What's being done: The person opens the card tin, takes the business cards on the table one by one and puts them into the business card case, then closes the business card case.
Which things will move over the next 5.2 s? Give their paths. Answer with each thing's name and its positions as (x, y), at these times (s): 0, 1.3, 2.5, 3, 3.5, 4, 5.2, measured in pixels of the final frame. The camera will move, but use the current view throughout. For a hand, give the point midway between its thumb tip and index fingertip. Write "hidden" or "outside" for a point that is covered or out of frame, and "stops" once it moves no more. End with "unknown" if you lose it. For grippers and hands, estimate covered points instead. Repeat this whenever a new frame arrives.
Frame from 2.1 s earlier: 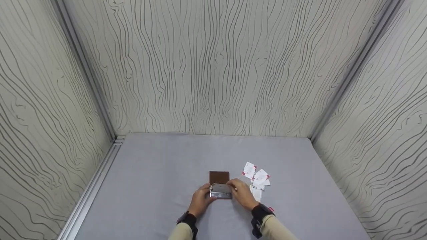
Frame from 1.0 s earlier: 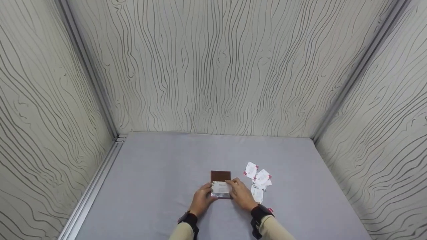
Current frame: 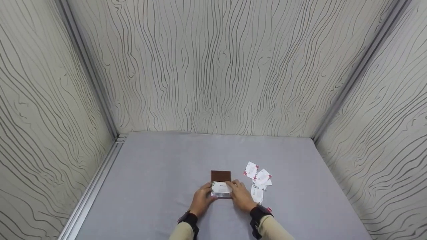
right hand: (234, 193) (234, 193) (233, 192) (232, 192) (233, 195) (235, 194) (260, 202)

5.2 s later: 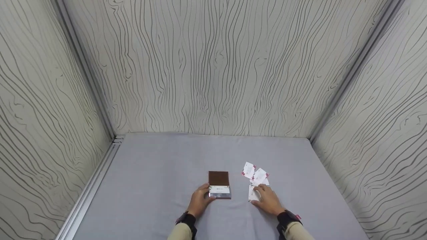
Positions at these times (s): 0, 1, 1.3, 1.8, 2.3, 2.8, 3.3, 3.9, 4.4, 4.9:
white business card with green corners: (254, 193) (253, 195) (255, 197) (257, 198) (259, 200) (259, 202) (257, 202) (250, 198) (242, 192) (234, 188)
right hand: (257, 202) (259, 200) (260, 201) (263, 198) (265, 195) (265, 197) (265, 197) (261, 196) (255, 192) (248, 189)

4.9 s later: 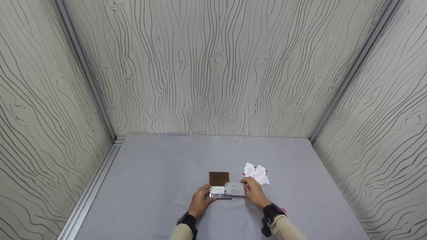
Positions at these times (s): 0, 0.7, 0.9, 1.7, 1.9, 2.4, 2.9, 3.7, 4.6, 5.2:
white business card with green corners: (235, 189) (225, 187) (223, 187) (221, 189) stops
right hand: (248, 190) (239, 189) (237, 190) (234, 191) (234, 190) (232, 190) (230, 191) (229, 195) stops

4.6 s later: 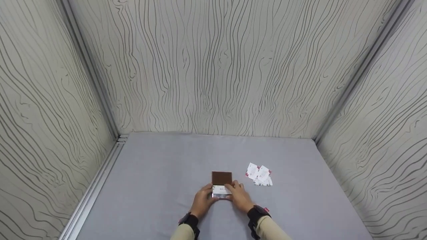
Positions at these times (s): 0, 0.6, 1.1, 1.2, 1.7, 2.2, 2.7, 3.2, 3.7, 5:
white business card with red corners: (252, 171) (252, 171) (252, 171) (252, 171) (252, 171) (252, 170) (254, 176) (255, 182) (255, 185) (257, 191)
right hand: (231, 197) (231, 196) (231, 197) (231, 197) (233, 194) (252, 184) (254, 189) (256, 191) (261, 191) (267, 187)

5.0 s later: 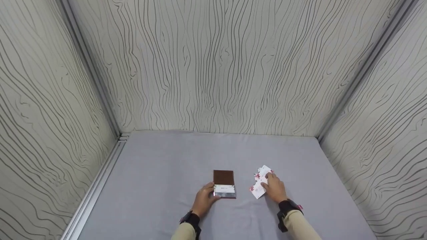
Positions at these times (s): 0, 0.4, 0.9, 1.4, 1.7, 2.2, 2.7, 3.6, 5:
white business card with red corners: (259, 189) (259, 191) (260, 192) (255, 189) (250, 187) (240, 185) (232, 186) (224, 186) (223, 188)
right hand: (269, 186) (268, 187) (271, 190) (267, 190) (262, 189) (250, 187) (242, 186) (234, 188) (234, 194)

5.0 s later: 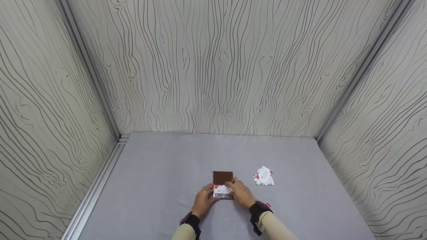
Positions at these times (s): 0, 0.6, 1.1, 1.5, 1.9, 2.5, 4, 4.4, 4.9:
white business card with red corners: (264, 174) (264, 174) (264, 174) (264, 174) (264, 174) (265, 177) (269, 194) stops
right hand: (233, 195) (234, 196) (234, 195) (234, 193) (247, 188) (264, 191) (274, 196) (277, 192) (278, 191)

